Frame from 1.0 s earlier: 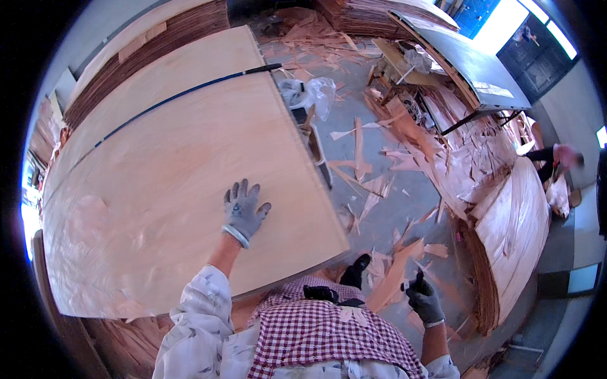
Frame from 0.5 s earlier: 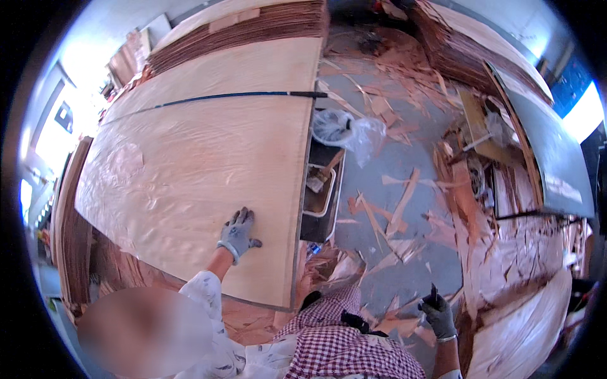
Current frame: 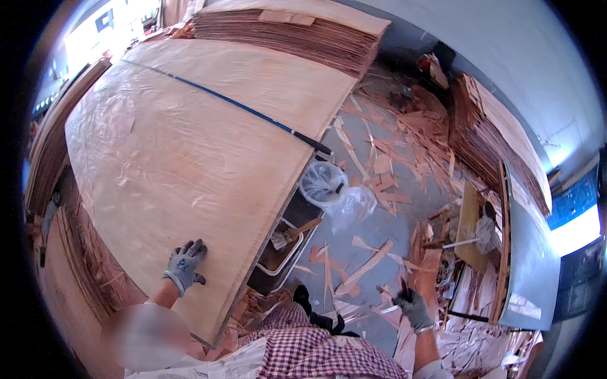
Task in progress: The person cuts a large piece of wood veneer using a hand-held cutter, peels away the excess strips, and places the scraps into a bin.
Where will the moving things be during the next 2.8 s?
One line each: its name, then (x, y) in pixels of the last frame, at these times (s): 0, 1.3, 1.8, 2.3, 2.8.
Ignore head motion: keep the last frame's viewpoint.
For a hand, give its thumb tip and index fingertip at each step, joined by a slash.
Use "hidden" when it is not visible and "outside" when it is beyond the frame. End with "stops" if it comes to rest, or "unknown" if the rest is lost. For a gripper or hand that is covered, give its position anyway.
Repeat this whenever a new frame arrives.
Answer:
large pale wood veneer sheet: (190, 137) (190, 137) (163, 127) (156, 131) (173, 100)
long blue rod with black handle: (218, 96) (218, 96) (211, 91) (205, 92) (209, 88)
small black hand-held cutter: (405, 289) (326, 136) (311, 145) (323, 150) (341, 152)
left hand: (203, 283)/(204, 250) (212, 338)/(201, 348) (206, 334)/(205, 347) (199, 319)/(195, 330) (235, 188)/(225, 185)
right hand: (395, 299)/(397, 295) (325, 141)/(326, 138) (313, 157)/(309, 150) (323, 159)/(322, 164) (338, 162)/(335, 158)

